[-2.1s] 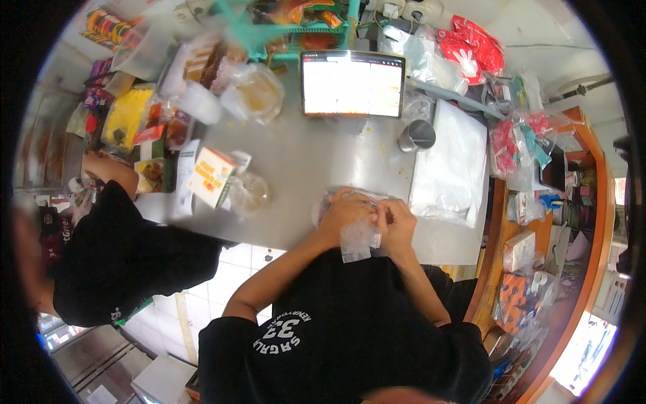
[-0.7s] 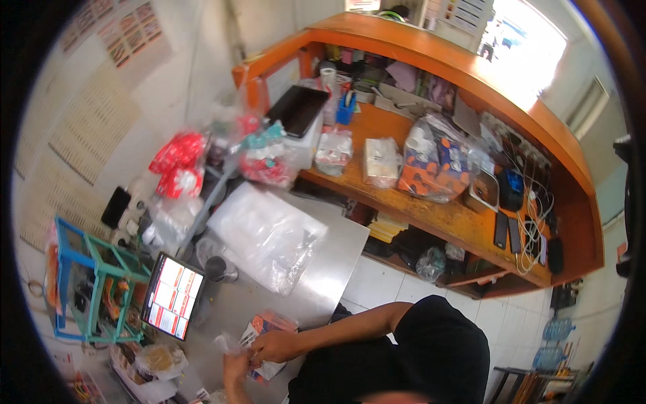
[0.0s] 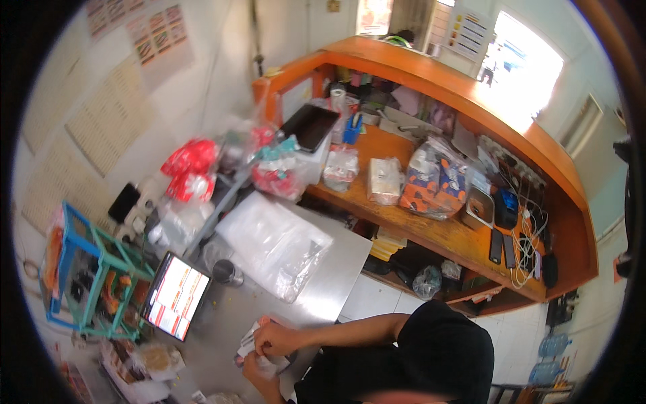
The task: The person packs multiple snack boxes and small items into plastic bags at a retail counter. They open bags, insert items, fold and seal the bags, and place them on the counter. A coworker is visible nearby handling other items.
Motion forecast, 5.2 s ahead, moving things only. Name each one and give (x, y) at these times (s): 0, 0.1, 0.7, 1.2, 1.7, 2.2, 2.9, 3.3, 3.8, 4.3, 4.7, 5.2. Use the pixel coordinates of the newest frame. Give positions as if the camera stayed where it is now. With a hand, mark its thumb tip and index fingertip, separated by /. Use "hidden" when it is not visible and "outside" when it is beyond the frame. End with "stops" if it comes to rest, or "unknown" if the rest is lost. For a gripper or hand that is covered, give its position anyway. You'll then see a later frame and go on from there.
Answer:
bagged blue and orange box: (264, 348) (262, 351) (259, 346) (262, 344) (263, 344) (266, 349) (313, 321) (494, 128) (505, 99) (498, 93) stops
left hand: (261, 354)/(261, 353) (257, 355)/(259, 354) (266, 355)/(264, 354) (269, 355)/(267, 355) (267, 354)/(263, 354) (268, 357)/(261, 353) (249, 314)/(250, 312) (484, 156)/(458, 123) (500, 97)/(489, 80) (495, 92)/(484, 76) (495, 95)/(484, 76) (495, 98)/(486, 80)
right hand: (263, 352)/(262, 353) (260, 348)/(256, 347) (263, 350)/(258, 349) (264, 349)/(257, 349) (268, 347)/(269, 346) (265, 332)/(261, 326) (321, 301)/(324, 299) (511, 98)/(504, 98) (515, 71)/(515, 67) (509, 62)/(508, 65) (511, 62)/(511, 64) (510, 66)/(513, 69)

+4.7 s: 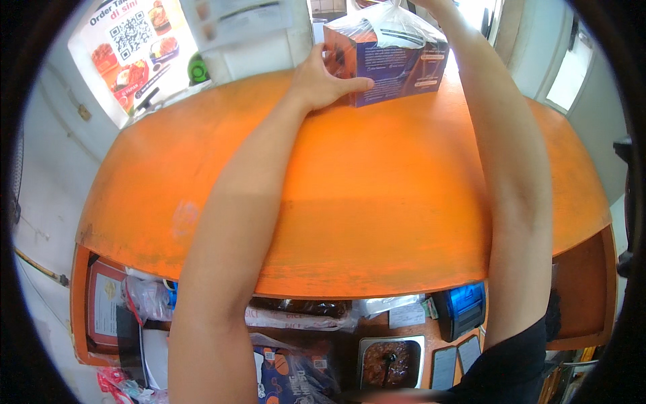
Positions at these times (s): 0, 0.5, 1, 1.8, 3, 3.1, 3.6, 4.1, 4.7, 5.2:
left hand: (373, 88)/(327, 47) (376, 99)/(334, 54) (205, 392)/(201, 384) unknown
right hand: outside outside (334, 60)/(343, 55) outside outside outside outside outside outside unknown

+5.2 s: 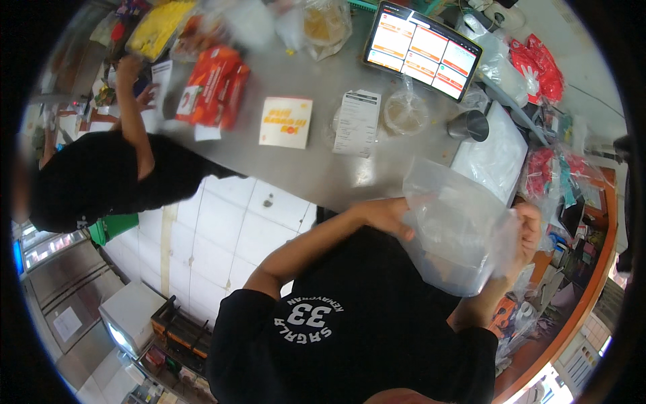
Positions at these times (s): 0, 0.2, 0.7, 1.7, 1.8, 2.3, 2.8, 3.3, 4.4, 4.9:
white box with yellow lettering: (286, 122) (286, 122) (286, 122) (286, 122) (286, 122) (286, 122) (286, 122) (295, 157) (426, 203) (424, 208)
clear plastic carrier bag: (459, 227) (477, 215) (440, 199) (448, 214) (455, 227) (417, 232) (281, 217) (330, 220) (392, 203) (380, 204)
left hand: (419, 242)/(439, 209) (446, 209)/(453, 206) (459, 249)/(444, 234) (403, 193)/(399, 200) (415, 196)/(414, 201) (370, 188)/(370, 176) (235, 221)/(223, 206) (303, 212)/(304, 197) (381, 191)/(372, 183) (328, 120)/(325, 116)
right hand: (514, 222)/(517, 207) (530, 225)/(537, 211) (441, 235)/(442, 237) (485, 229)/(495, 238) (487, 233)/(495, 242) (446, 247)/(462, 246) (313, 193)/(308, 160) (300, 186)/(288, 122) (408, 202)/(447, 184) (354, 131)/(371, 134)

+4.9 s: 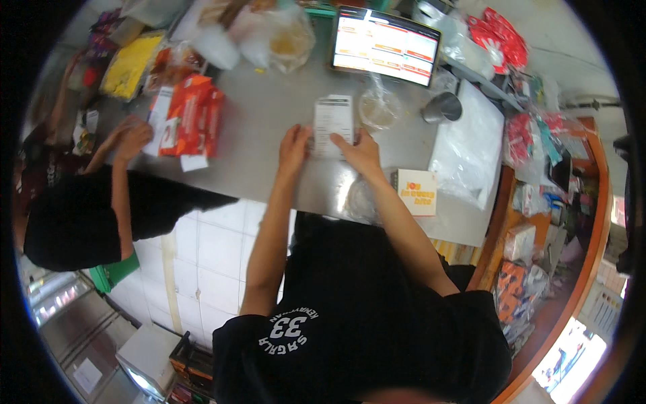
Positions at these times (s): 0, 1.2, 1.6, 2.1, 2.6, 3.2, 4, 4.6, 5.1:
white box with yellow lettering: (417, 192) (417, 192) (417, 192) (417, 192) (417, 192) (417, 192) (417, 192) (406, 198) (405, 202)
round tub in knotted plastic: (378, 108) (372, 108) (375, 195) (393, 192) stops
printed paper receipt: (333, 126) (429, 196) (429, 196) (429, 196) (429, 196) (429, 196) (429, 196) (416, 199) (416, 204)
clear plastic carrier bag: (371, 200) (383, 197) (370, 196) (396, 192) (385, 196) (378, 197) (396, 199) stops
left hand: (306, 130)/(303, 126) (365, 199)/(354, 192) (355, 181)/(351, 184) (360, 166)/(354, 159) (354, 167)/(351, 162) (367, 168)/(376, 166) (389, 171)/(391, 160) (418, 232)/(437, 201) (420, 229)/(437, 198)
right hand: (333, 136)/(350, 135) (368, 130)/(368, 91) (380, 209)/(373, 173) (454, 182)/(452, 168) (427, 184)/(421, 170) (425, 189)/(419, 176) (443, 186)/(441, 188) (433, 184)/(433, 182) (440, 195)/(442, 192)

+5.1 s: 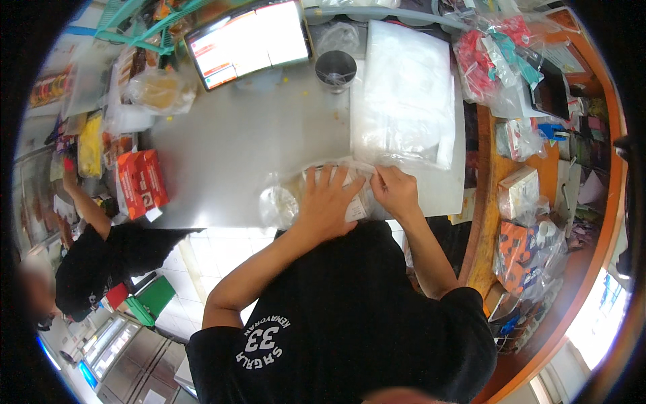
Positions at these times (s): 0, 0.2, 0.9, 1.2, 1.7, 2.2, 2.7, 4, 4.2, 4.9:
clear plastic carrier bag: (313, 194) (311, 190) (314, 190) (314, 193) (321, 185) (317, 187) (328, 190) (337, 201) (344, 195) (329, 188)
left hand: (353, 220)/(362, 180) (352, 217)/(362, 176) (355, 229)/(363, 184) (305, 207)/(288, 171) (264, 190)/(258, 205) (280, 233)/(268, 235) (340, 224)/(339, 193) (248, 249)/(249, 234) (273, 265)/(276, 240) (273, 242)/(265, 212)
right hand: (370, 173)/(373, 169) (369, 183)/(373, 176) (378, 206)/(384, 207) (338, 220)/(333, 197) (308, 224)/(296, 202) (300, 221)/(297, 205) (379, 204)/(382, 204) (432, 262)/(439, 256) (441, 256)/(447, 246) outside

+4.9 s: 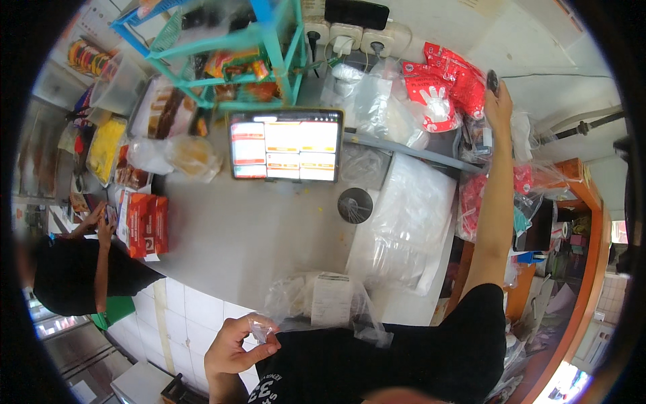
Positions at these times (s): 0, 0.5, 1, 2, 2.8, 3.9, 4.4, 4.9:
black plastic spoon: (493, 83) (353, 115) (367, 113) (397, 110) (449, 199) (464, 113) (468, 136) (472, 159)
wrapped black straw: hidden hidden hidden hidden (421, 162) (467, 76) (444, 69) (511, 95)
crumpled clear bag of white packets: (373, 103) (373, 103) (362, 84) (381, 90) (380, 97) (430, 123) (414, 77) (389, 100)
red glove packet: (432, 101) (432, 101) (432, 101) (432, 101) (432, 101) (432, 101) (431, 101) (484, 113)
left hand: (277, 348)/(277, 329) (281, 344)/(280, 326) (278, 342)/(277, 324) (379, 137)/(386, 120) (367, 118)/(382, 102) (421, 123)/(424, 107) (383, 53)/(387, 50) (390, 105)/(390, 107)
right hand: (483, 89)/(483, 82) (359, 133)/(356, 122) (362, 121)/(357, 119) (386, 120)/(396, 121) (433, 200)/(432, 203) (440, 102)/(443, 111) (439, 107)/(451, 107) (491, 121)/(502, 127)

